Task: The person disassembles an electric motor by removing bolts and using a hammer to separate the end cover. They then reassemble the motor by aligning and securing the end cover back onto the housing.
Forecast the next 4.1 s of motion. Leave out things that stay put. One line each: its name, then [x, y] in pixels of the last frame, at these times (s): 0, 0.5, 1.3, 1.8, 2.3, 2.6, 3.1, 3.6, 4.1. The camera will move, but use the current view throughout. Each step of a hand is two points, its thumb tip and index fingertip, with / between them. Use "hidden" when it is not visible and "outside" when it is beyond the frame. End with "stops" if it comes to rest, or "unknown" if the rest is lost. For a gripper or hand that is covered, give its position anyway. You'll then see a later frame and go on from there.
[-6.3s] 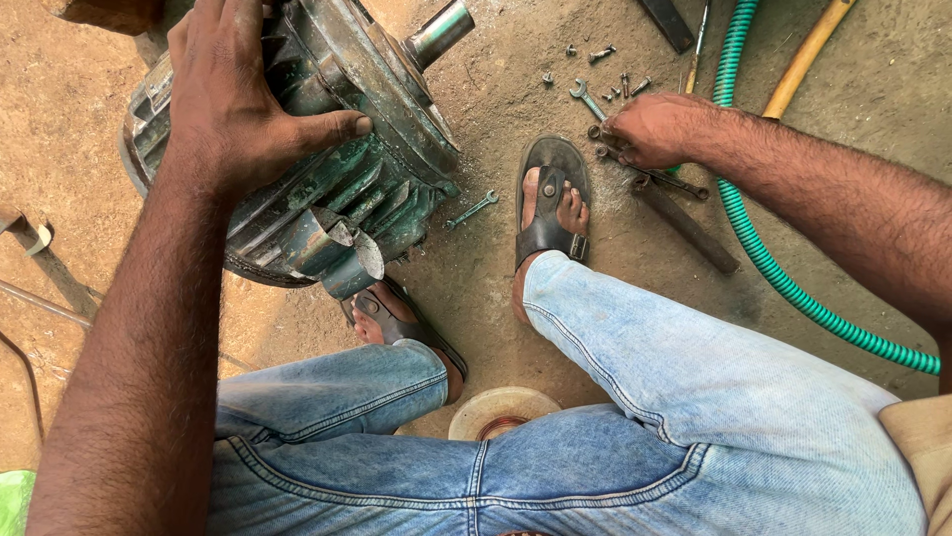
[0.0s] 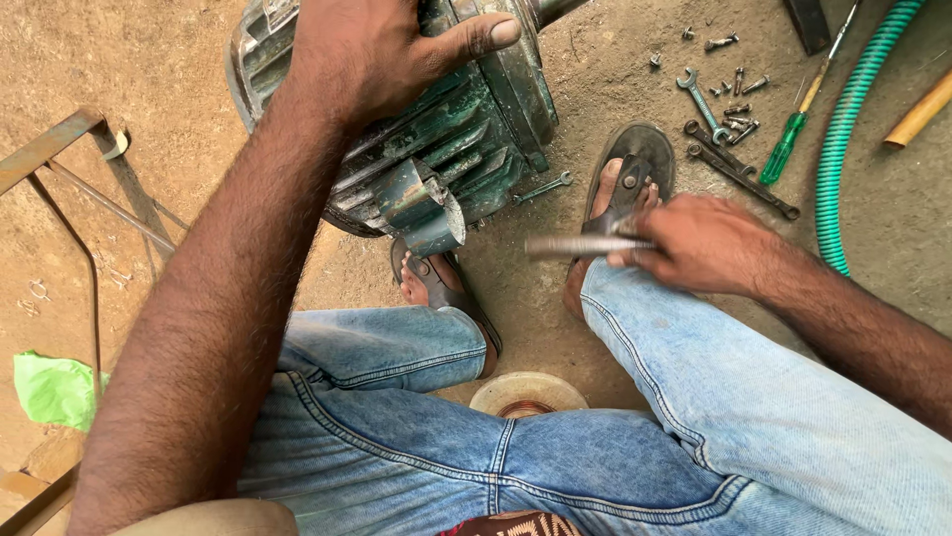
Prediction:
rusty steel rod: [617, 246] [638, 176] [787, 9] outside outside outside outside outside outside
right hand: [625, 254]/[639, 242] [637, 207]/[663, 192] [795, 90]/[828, 22] outside outside outside outside outside outside

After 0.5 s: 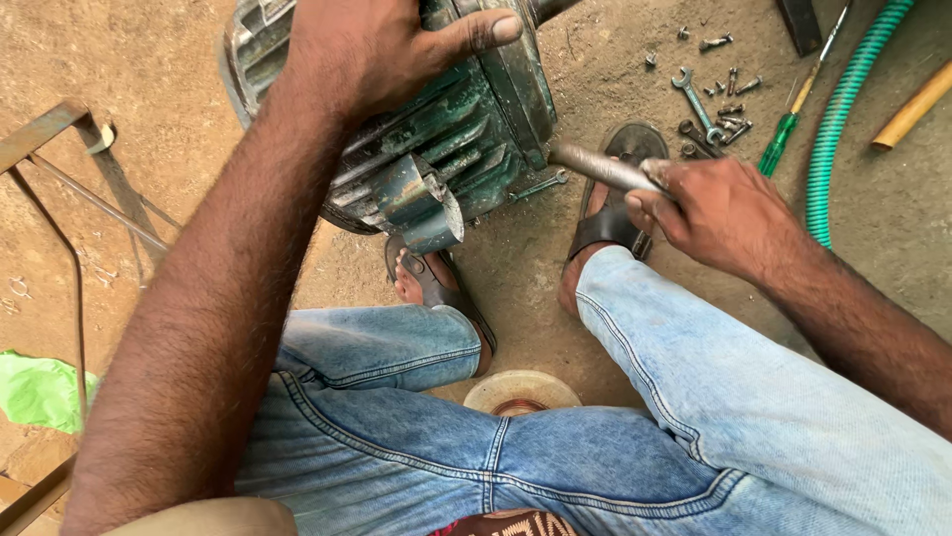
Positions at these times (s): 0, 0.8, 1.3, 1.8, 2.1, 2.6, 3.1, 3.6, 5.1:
rusty steel rod: [632, 180] [775, 18] outside outside outside outside outside outside outside
right hand: [632, 210]/[656, 196] [783, 94]/[813, 30] [742, 6]/outside outside outside outside outside outside outside

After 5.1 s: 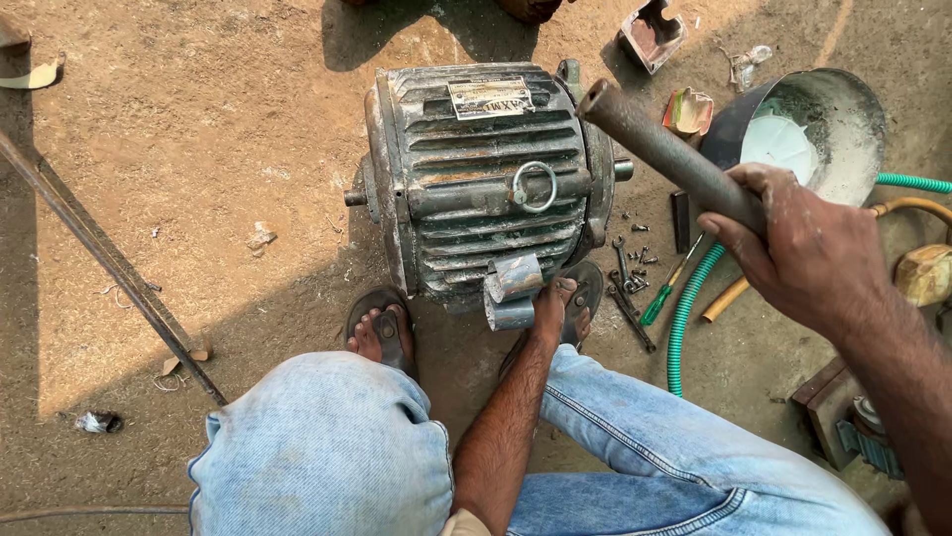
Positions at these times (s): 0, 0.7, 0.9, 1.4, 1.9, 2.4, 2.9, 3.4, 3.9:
rusty steel rod: [692, 168] [698, 167] [684, 141] [666, 162] [709, 152] [802, 113] [676, 140] [697, 107] [703, 95]
left hand: [559, 265]/[566, 269] [583, 274]/[598, 266] [585, 274]/[599, 269] [582, 274]/[596, 266] [582, 272]/[597, 264] [580, 267]/[593, 261] stops
right hand: [712, 225]/[745, 175] [711, 217]/[743, 144] [690, 208]/[725, 125] [692, 236]/[729, 159] [754, 209]/[772, 132] [780, 196]/[827, 124] [711, 146]/[740, 128] [760, 112]/[803, 86] [804, 70]/[838, 38]

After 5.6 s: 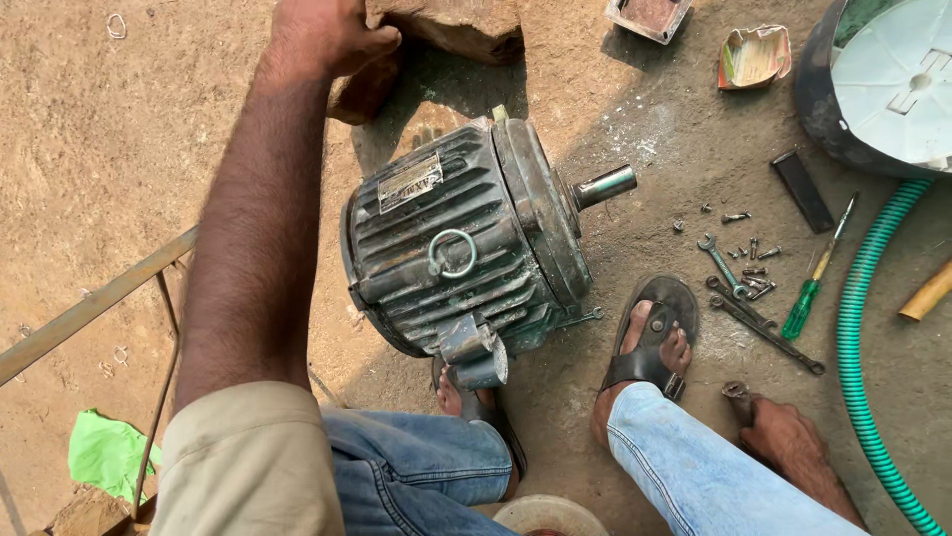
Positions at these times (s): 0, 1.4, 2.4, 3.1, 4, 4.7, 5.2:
rusty steel rod: [748, 414] [731, 448] stops
large wooden block: [416, 33] [793, 23] outside [857, 209] [864, 255] outside [883, 443]
left hand: [389, 8]/[375, 14] outside [472, 291]/[464, 176] [482, 289]/[466, 209] [411, 216]/[416, 215] [401, 225]/[403, 221] [429, 258]/[401, 211]
right hand: [747, 436]/[754, 415] [711, 202]/[758, 91] [855, 276]/outside [822, 259]/[832, 207] [872, 308]/[884, 239] [909, 448]/outside [853, 309]/[920, 253]

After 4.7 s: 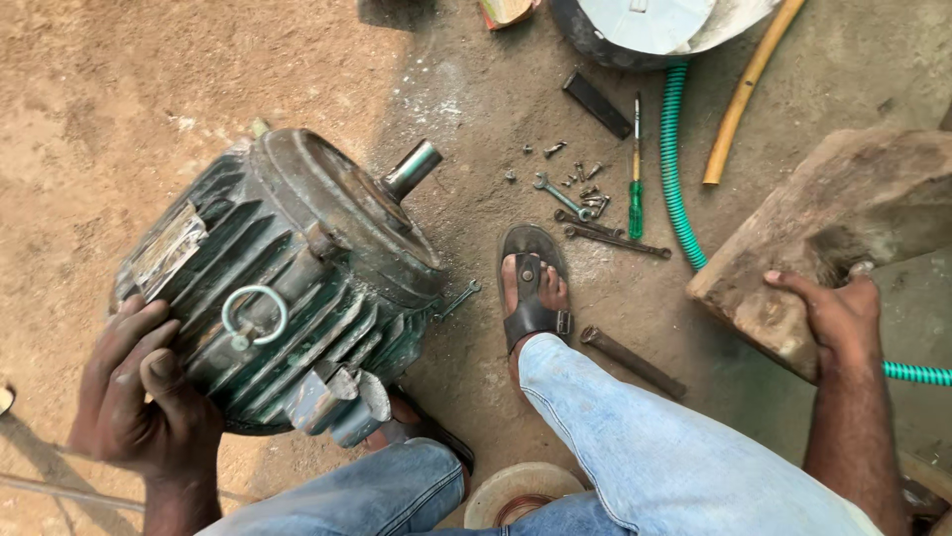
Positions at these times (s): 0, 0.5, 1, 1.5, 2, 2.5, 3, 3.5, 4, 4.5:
large wooden block: [826, 231] [744, 306] [744, 306] [744, 306] [744, 306] [744, 306] [744, 306] [825, 220] [807, 194] [775, 185]
green finned electric motor: [280, 283] [280, 283] [276, 274] [249, 328] [276, 282] stops
left hand: [156, 352]/[174, 334] [218, 368]/[153, 332] [276, 354]/[203, 334] [242, 376]/[171, 337] [95, 441]/outside outside unknown
right hand: [776, 278]/[811, 259] [676, 194]/[707, 119] [447, 167]/[436, 132] [520, 205]/[499, 128] [646, 189]/[609, 118] [864, 150]/[915, 72] [906, 185]/[935, 171] [809, 167]/[831, 194] [808, 210]/[834, 200] [769, 150]/[826, 150]

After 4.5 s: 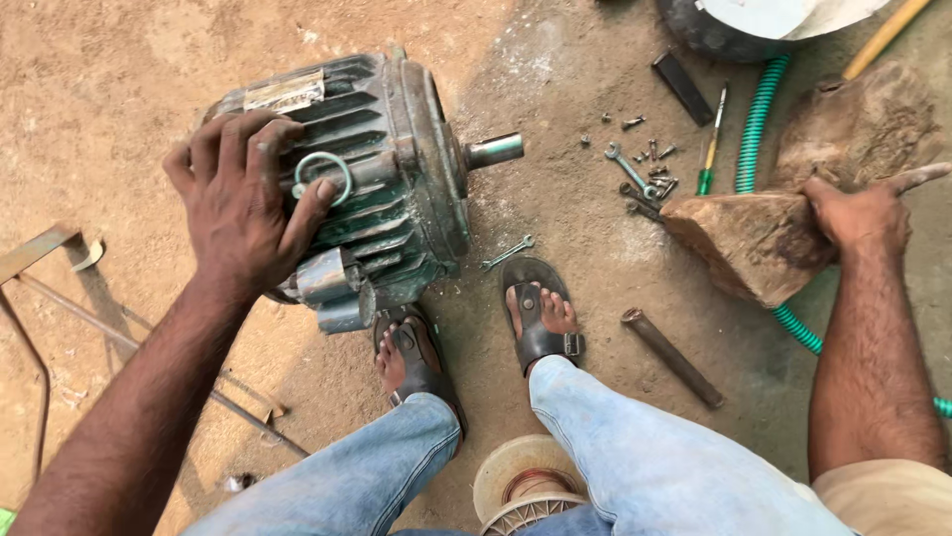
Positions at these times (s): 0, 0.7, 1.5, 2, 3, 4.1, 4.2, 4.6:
large wooden block: [803, 201] [823, 222] [662, 151] [684, 164] [729, 191] [859, 275] [856, 234] [645, 159]
left hand: [329, 178]/[283, 130] [337, 177]/[294, 120] [343, 174]/[290, 106] [368, 181]/[322, 111] [282, 279]/[224, 144] [300, 270]/[242, 143] [303, 272]/[245, 144] [299, 261]/[248, 137]
right hand: [808, 177]/[865, 190] [894, 255]/[863, 231] [708, 180]/[725, 152] unknown

